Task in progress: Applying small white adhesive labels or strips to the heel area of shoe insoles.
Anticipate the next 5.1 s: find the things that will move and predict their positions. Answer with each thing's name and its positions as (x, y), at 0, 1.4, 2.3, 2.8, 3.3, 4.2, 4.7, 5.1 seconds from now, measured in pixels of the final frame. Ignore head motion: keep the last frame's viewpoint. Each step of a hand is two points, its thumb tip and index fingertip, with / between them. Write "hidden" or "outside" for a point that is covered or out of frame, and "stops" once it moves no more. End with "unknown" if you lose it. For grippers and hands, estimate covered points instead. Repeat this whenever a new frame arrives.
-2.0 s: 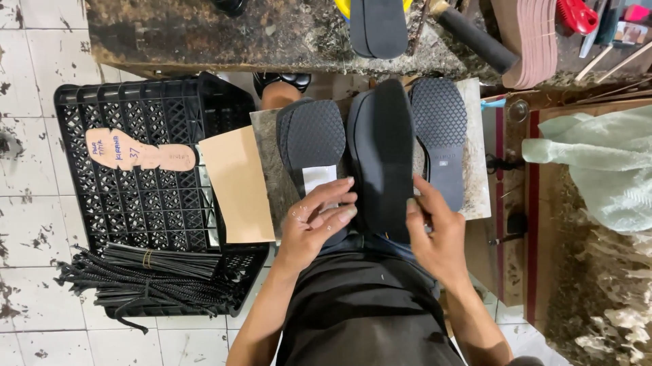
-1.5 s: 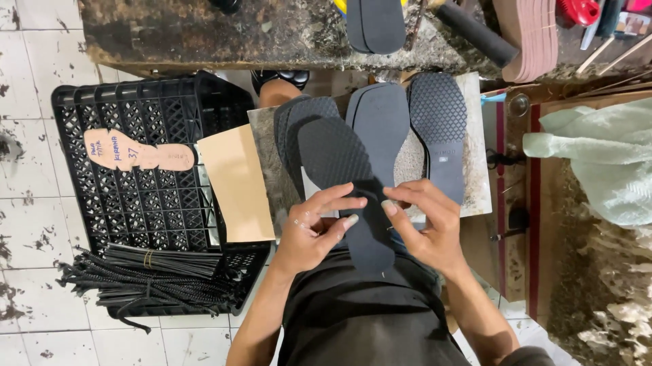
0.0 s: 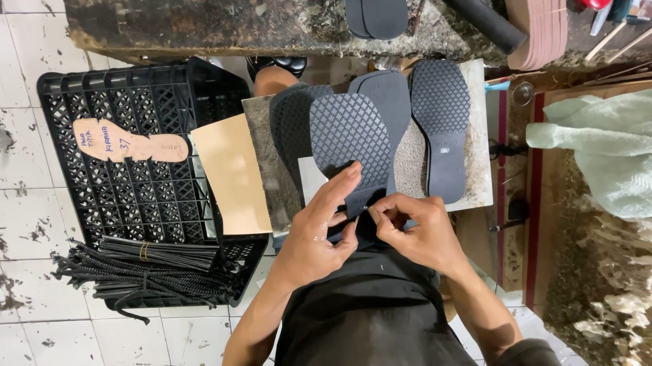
dark textured shoe sole: (354, 171) (452, 133) (440, 131) stops
dark textured shoe sole: (389, 117) (389, 117) (348, 161) (336, 158) (337, 161) (344, 161) (351, 165) (352, 163)
left hand: (353, 226)/(362, 174) (356, 208)/(358, 174) (371, 220)/(369, 179) (343, 215)/(346, 158) (344, 214)/(348, 157) (347, 219)/(336, 151) (350, 226)/(345, 160) (351, 225)/(347, 160)
right hand: (379, 212)/(371, 214) (465, 157)/(488, 131) (397, 207)/(400, 191) (353, 231)/(344, 222) (353, 231)/(345, 226) (366, 224)/(363, 230) (369, 204)/(363, 204) (368, 202)/(361, 201)

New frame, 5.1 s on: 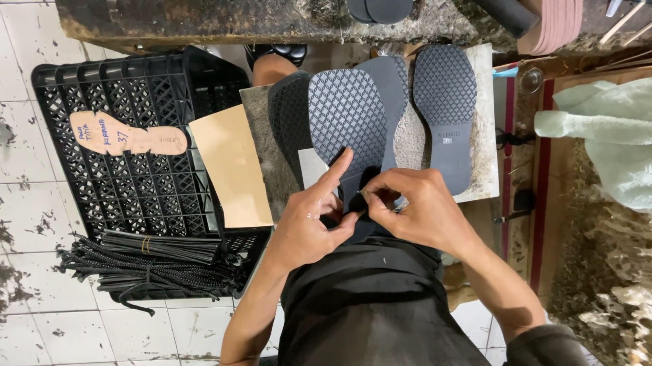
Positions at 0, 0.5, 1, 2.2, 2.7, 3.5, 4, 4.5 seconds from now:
dark textured shoe sole: (352, 155) (350, 156) (367, 137) (443, 119) stops
dark textured shoe sole: (393, 114) (393, 114) (393, 114) (393, 114) (393, 114) (393, 114) (366, 129) (355, 157)
left hand: (353, 219)/(347, 150) (353, 219)/(343, 152) (368, 210)/(336, 140) (301, 174)/(288, 151) (328, 193)/(332, 151) (355, 198)/(365, 151) (339, 178)/(340, 145) (372, 216)/(363, 162)
right hand: (370, 194)/(363, 194) (368, 193)/(373, 192) (387, 157)/(395, 131) (320, 184)/(340, 149) (346, 183)/(342, 171) (345, 198)/(346, 206) (359, 170)/(383, 142) (397, 196)/(431, 178)

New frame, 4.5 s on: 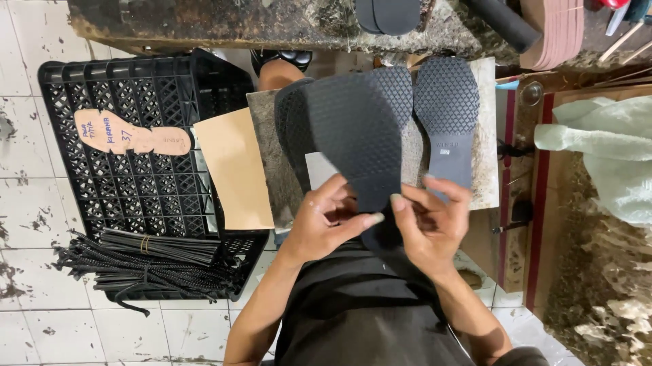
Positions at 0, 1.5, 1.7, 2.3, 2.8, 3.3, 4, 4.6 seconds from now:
dark textured shoe sole: (365, 165) (356, 167) (355, 167) (355, 169) (362, 163) (446, 126) stops
left hand: (376, 222)/(368, 169) (363, 226)/(359, 181) (362, 225)/(360, 183) (357, 225)/(354, 180) (362, 219)/(363, 172) (330, 182)/(323, 158) (357, 206)/(369, 157) (359, 213)/(367, 157)
right hand: (400, 203)/(435, 186) (378, 204)/(378, 213) (378, 202)/(378, 213) (377, 203)/(389, 221) (390, 184)/(382, 180) (450, 154)/(492, 127) (345, 216)/(340, 206) (351, 215)/(347, 203)

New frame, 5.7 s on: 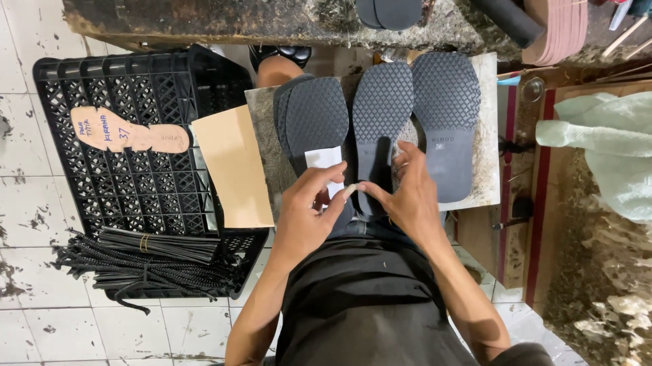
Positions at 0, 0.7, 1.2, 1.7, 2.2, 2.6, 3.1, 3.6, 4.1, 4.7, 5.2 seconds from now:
dark textured shoe sole: (378, 137) (372, 147) (383, 152) (384, 153) (377, 149) (364, 137) outside outside (385, 4) stops
left hand: (348, 191)/(347, 163) (362, 214)/(353, 160) (361, 223)/(362, 171) (362, 223)/(364, 172) (359, 220)/(355, 171) (358, 198)/(346, 148) (355, 175)/(350, 142) (344, 178)/(341, 152) (340, 199)/(349, 146) (354, 206)/(354, 141) (351, 219)/(376, 160)
right hand: (368, 184)/(406, 145) (402, 198)/(404, 192) (386, 201)/(382, 202) (386, 195)/(382, 198) (389, 186)/(397, 190) (383, 177)/(384, 148) (397, 29)/outside (355, 19)/outside (336, 199)/(330, 191) (347, 213)/(337, 202) (353, 214)/(356, 222)

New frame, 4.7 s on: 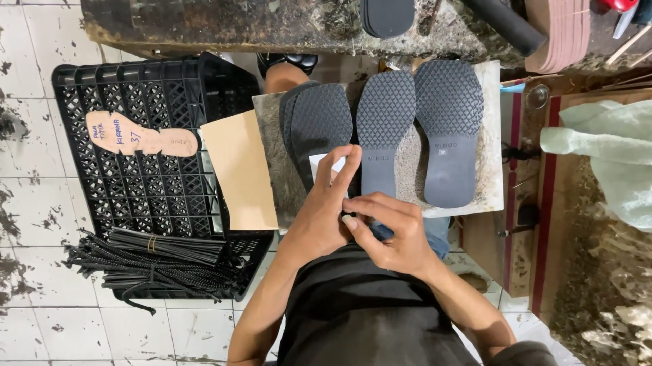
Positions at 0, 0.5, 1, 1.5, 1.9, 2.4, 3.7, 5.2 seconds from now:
dark textured shoe sole: (382, 140) (382, 140) (381, 141) (388, 154) (372, 156) (373, 156) (375, 158) outside
left hand: (357, 210)/(358, 146) (354, 222)/(379, 165) (350, 190)/(353, 156) (376, 208)/(365, 162) (364, 222)/(354, 170) (363, 222)/(359, 170) (363, 223)/(366, 184) (330, 175)/(319, 157)
right hand: (350, 216)/(340, 205) (356, 218)/(358, 225) (367, 182)/(405, 155) (406, 189)/(440, 171) (388, 220)/(384, 210) (383, 209)/(379, 208) (383, 204)/(384, 208) (391, 25)/outside

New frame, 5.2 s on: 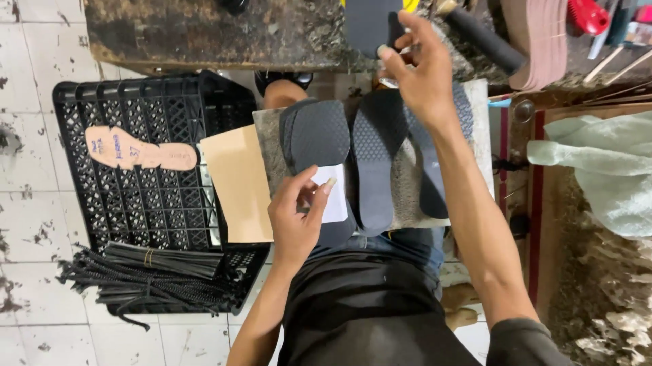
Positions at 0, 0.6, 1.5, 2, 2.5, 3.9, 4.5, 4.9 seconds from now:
dark textured shoe sole: (372, 22) (357, 7) (382, 35) stops
white label sheet: (330, 193) (332, 199) (347, 214) (356, 222) (359, 232) (358, 207) (356, 211) (364, 223)
left hand: (330, 189)/(319, 171) (332, 193)/(321, 181) (342, 203)/(347, 194) (354, 221)/(360, 202) (353, 224)/(360, 205) (352, 213)/(359, 176) (347, 218)/(327, 172) (360, 227)/(338, 174)
right hand: (385, 49)/(397, 16) (330, 29)/outside (359, 203)/(360, 191) (363, 213)/(357, 212) (372, 206)/(366, 213) (364, 228)/(357, 213) (367, 217)/(368, 201) (367, 215)/(364, 218)

